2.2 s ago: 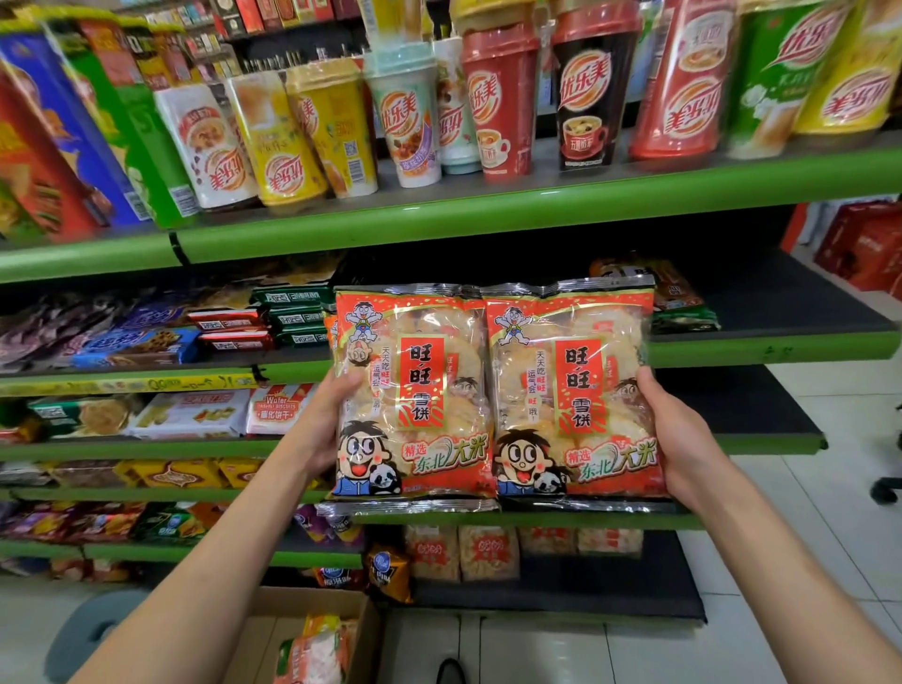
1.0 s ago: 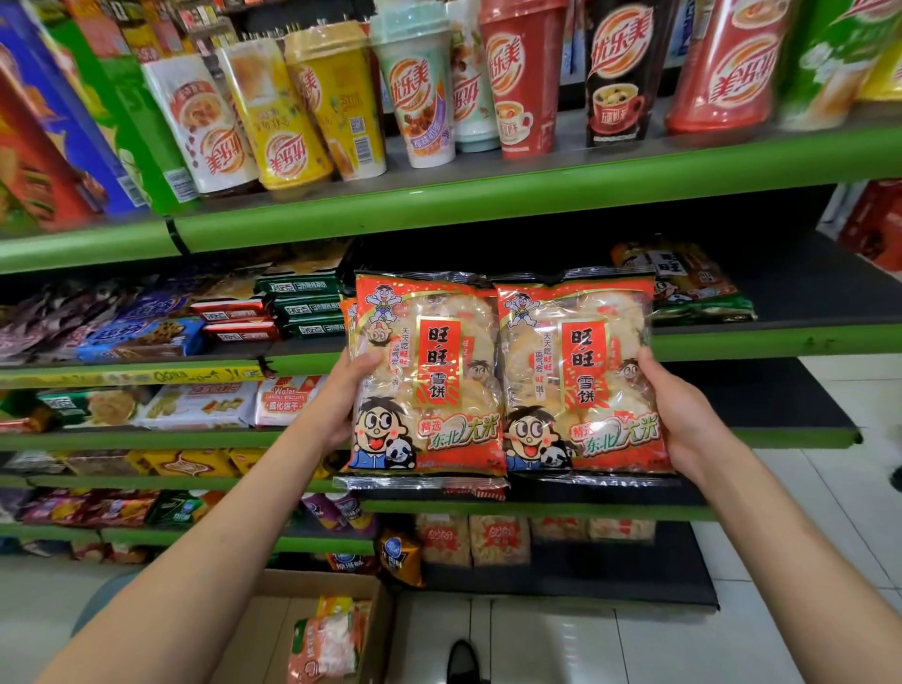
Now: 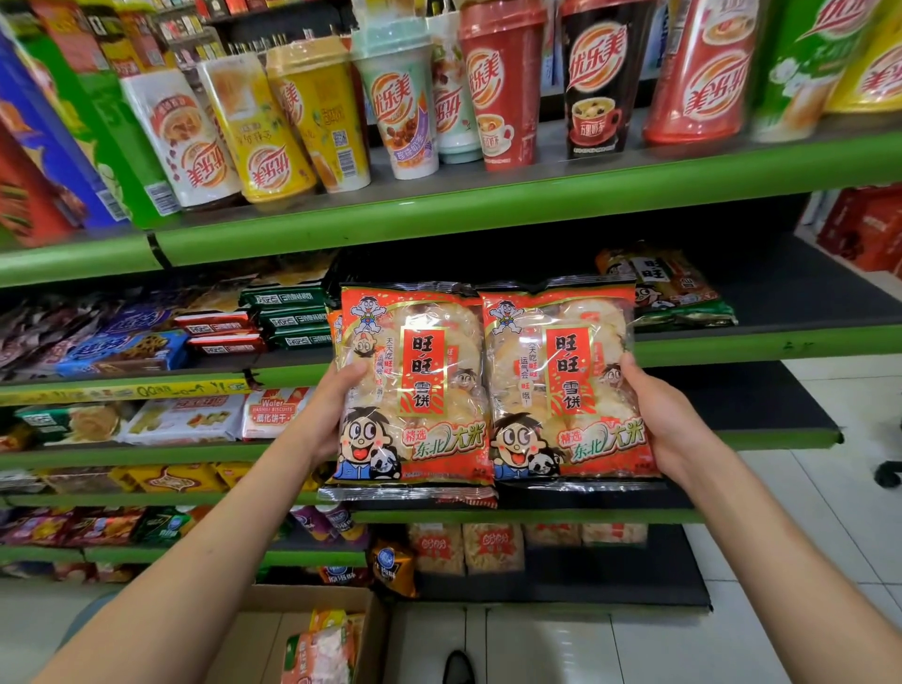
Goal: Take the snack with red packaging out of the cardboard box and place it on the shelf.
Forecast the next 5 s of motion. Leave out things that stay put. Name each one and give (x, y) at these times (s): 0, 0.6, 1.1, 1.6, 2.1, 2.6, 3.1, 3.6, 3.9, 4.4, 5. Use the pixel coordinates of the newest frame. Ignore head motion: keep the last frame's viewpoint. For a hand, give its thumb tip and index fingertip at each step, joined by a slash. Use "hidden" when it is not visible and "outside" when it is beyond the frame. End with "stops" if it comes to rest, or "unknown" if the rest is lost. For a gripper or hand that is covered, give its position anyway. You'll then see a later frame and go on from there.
red Want Want snow cracker bag: (567, 384) (568, 390) (569, 396) (507, 333) (424, 303) (422, 310) (434, 305) stops
red Want Want snow cracker bag: (414, 389) (414, 391) (410, 399) (310, 447) (263, 448) (273, 444) (312, 433) (443, 348) (521, 283) (523, 293) (526, 290)
green and orange senbei cracker bag: hidden hidden hidden hidden hidden hidden hidden (332, 394) (352, 386) (374, 368) (400, 355)
green and orange senbei cracker bag: hidden hidden hidden hidden hidden hidden hidden hidden (430, 417) (446, 408) (468, 398)
left hand: (374, 365)/(378, 361) (373, 364)/(374, 359) (369, 368)/(368, 366) (260, 427)/(271, 428) (211, 433)/(232, 433) (229, 429)/(251, 429) (260, 414)/(291, 420) (320, 372)/(346, 380) (321, 361)/(343, 373) (348, 338)/(367, 360) (377, 326)/(393, 339)
right hand: (616, 356)/(590, 378) (618, 363)/(589, 383) (619, 371)/(594, 390) (549, 299)/(536, 319) (437, 311)/(461, 281) (443, 321)/(458, 289) (342, 441)/(356, 424) (487, 343)/(481, 351) (546, 267)/(547, 285) (486, 318)/(501, 292) (503, 334)/(504, 301)

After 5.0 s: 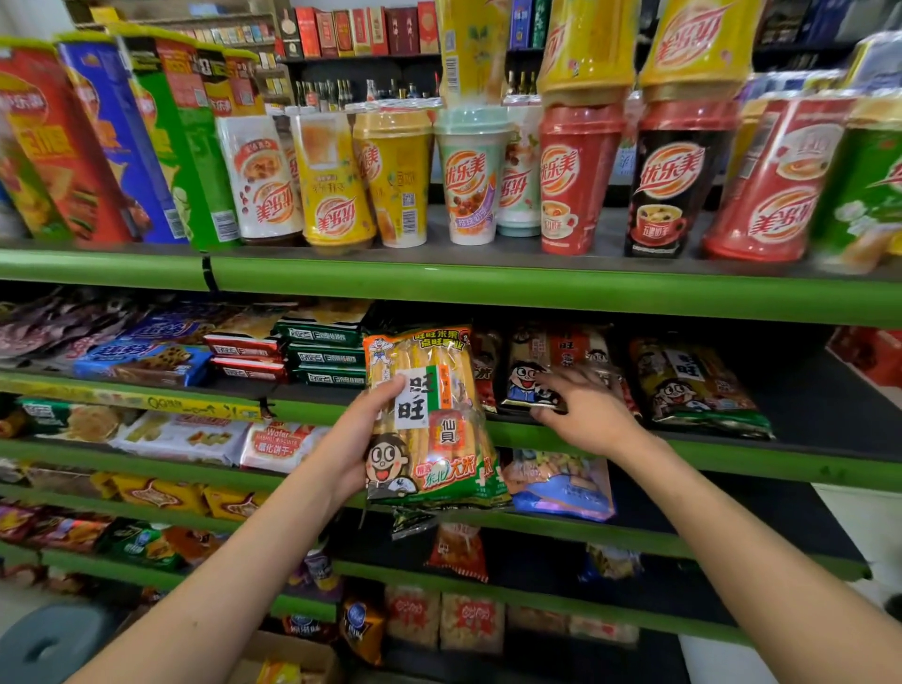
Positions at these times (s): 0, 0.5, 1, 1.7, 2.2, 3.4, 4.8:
red Want Want snow cracker bag: (564, 369) (548, 359) (588, 374) stops
green and orange senbei cracker bag: (693, 386) (693, 386) (695, 384) (777, 473) (854, 495) stops
green and orange senbei cracker bag: (427, 415) (440, 407) (447, 405) (624, 481) (688, 482) (694, 485) (678, 485)
green and orange senbei cracker bag: (490, 472) (502, 456) (512, 458) hidden hidden hidden hidden
left hand: (411, 383)/(421, 395) (428, 377)/(427, 385) (433, 377)/(437, 386) (621, 428)/(555, 423) (700, 429)/(614, 416) (652, 422)/(643, 432) (625, 425)/(639, 431)
right hand: (531, 407)/(534, 372) (582, 395)/(571, 375) (687, 398)/(721, 392) (826, 546)/(792, 461) outside/(881, 471) outside/(879, 465) outside/(887, 475)

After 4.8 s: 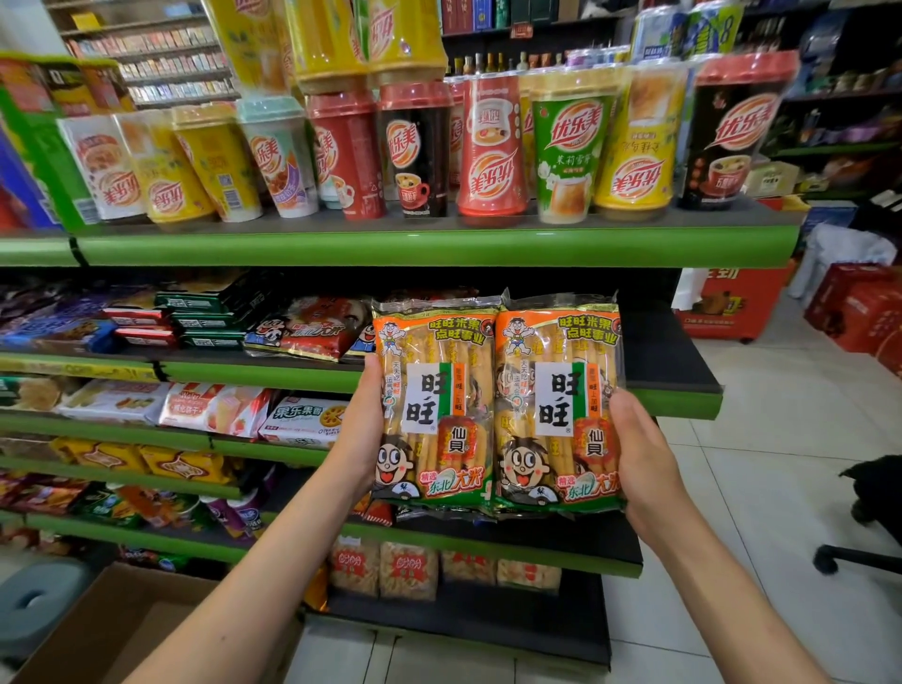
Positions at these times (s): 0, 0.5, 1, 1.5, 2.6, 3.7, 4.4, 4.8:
green and orange senbei cracker bag: (558, 406) (555, 409) (552, 405) (557, 398) (490, 323) (547, 310) stops
green and orange senbei cracker bag: (434, 406) (432, 407) (430, 403) (437, 402) (391, 381) (573, 344) (605, 330) (603, 328)
green and orange senbei cracker bag: hidden hidden hidden hidden (447, 436) (449, 411) (457, 389) (479, 379)
left hand: (374, 355)/(415, 366) (372, 357)/(414, 367) (368, 354)/(411, 367) (392, 354)/(410, 362) (344, 337)/(377, 357) (430, 372)/(422, 374) (436, 352)/(431, 359) (457, 343)/(456, 345)
right hand: (607, 390)/(580, 388) (607, 392)/(577, 389) (604, 389)/(572, 388) (609, 388)/(577, 384) (509, 333)/(509, 326) (578, 358)/(583, 354) (590, 345)/(610, 328) (593, 348)/(614, 327)

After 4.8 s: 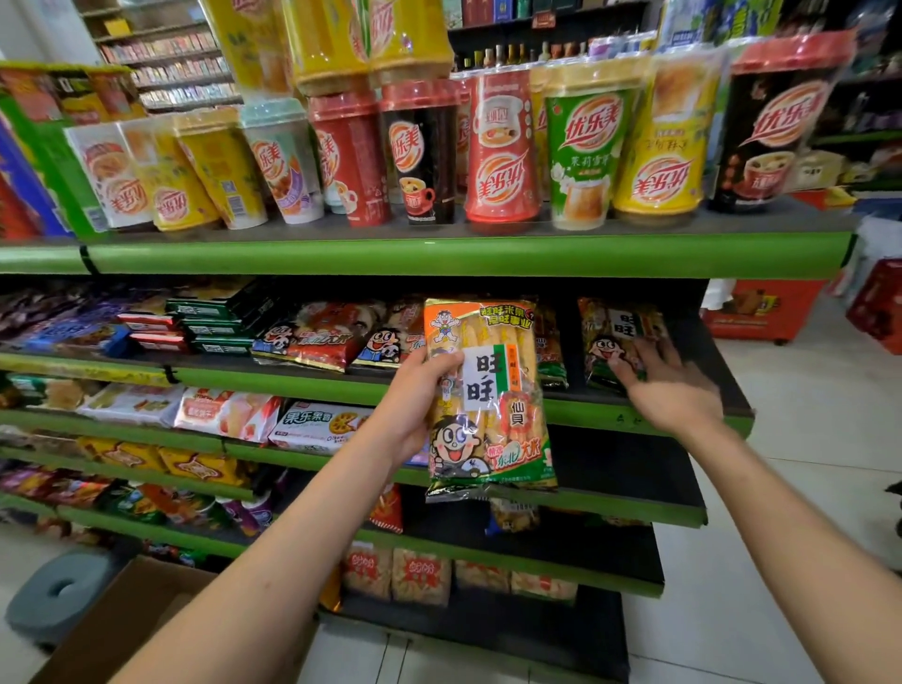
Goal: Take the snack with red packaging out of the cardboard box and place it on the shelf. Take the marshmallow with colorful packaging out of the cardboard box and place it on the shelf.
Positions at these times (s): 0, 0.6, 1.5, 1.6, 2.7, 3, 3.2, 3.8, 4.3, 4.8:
green and orange senbei cracker bag: (623, 338) (624, 340) (625, 342) (624, 341) (638, 348) (634, 344) (633, 342) (639, 345) (669, 353) (669, 353)
green and orange senbei cracker bag: (486, 395) (488, 395) (495, 391) (494, 391) (579, 330) (578, 326) (576, 327) (590, 324) stops
left hand: (463, 357)/(463, 359) (465, 357)/(468, 355) (472, 351)/(474, 352) (472, 351)/(474, 351) (563, 275)/(542, 272) (586, 319)/(574, 305) (591, 325)/(579, 310) (587, 330)/(579, 320) (312, 513)/(318, 514) outside
right hand: (611, 360)/(635, 337) (613, 359)/(636, 336) (614, 359)/(636, 336) (613, 360)/(636, 336) (623, 368)/(639, 341) (633, 363)/(639, 343) (643, 367)/(641, 345) (657, 368)/(653, 344) (435, 486)/(425, 484) (183, 606)/(180, 611)

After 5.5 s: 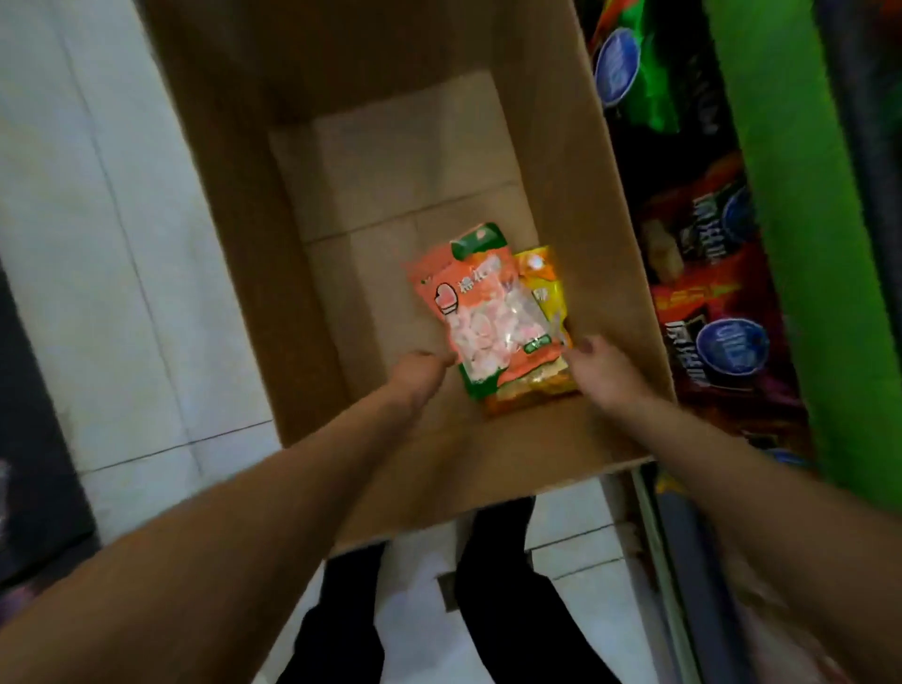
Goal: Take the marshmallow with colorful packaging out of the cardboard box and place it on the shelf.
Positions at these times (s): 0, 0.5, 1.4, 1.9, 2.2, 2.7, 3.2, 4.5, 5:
pink and green marshmallow bag: (486, 310) (465, 325) hidden hidden hidden hidden hidden hidden hidden
yellow marshmallow bag: (540, 317) (514, 357) hidden hidden hidden hidden hidden hidden hidden
left hand: (453, 355)/(440, 366) (466, 360)/(461, 355) unknown
right hand: (562, 342)/(575, 343) (517, 362)/(508, 365) unknown

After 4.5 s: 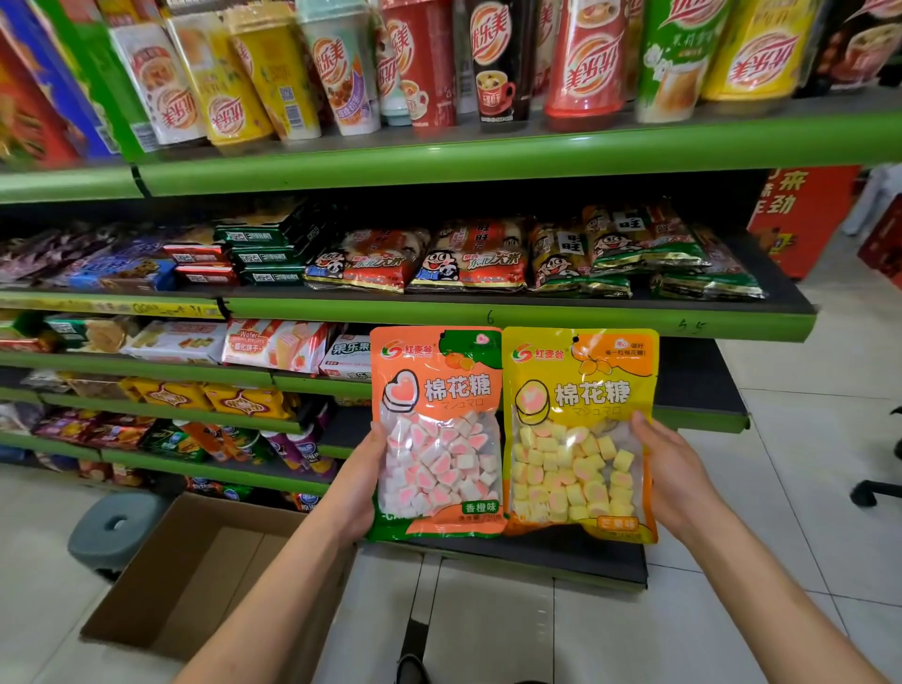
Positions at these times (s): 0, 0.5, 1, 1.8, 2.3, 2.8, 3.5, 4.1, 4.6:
pink and green marshmallow bag: (437, 430) (438, 435) (447, 436) (434, 438) (358, 424) (326, 417) (343, 421) stops
yellow marshmallow bag: (579, 432) (579, 437) (585, 443) (494, 455) (410, 443) (383, 430) (406, 435) stops
blue bag of multicolored marshmallows: (497, 360) (497, 360) (497, 360) (497, 360) (483, 363) (491, 371) (525, 419) (520, 417) (517, 415)
left hand: (385, 412)/(424, 417) (385, 417)/(425, 420) (395, 415)/(436, 423) (417, 441)/(442, 447) (349, 423)/(359, 427) (318, 418)/(334, 418) (334, 424)/(347, 422) stops
right hand: (628, 414)/(605, 418) (629, 418)/(606, 422) (634, 424)/(612, 429) (486, 411)/(465, 428) (503, 337)/(505, 346) (501, 374)/(500, 351) (533, 484)/(528, 442) (528, 474)/(525, 439) (526, 468)/(523, 435)

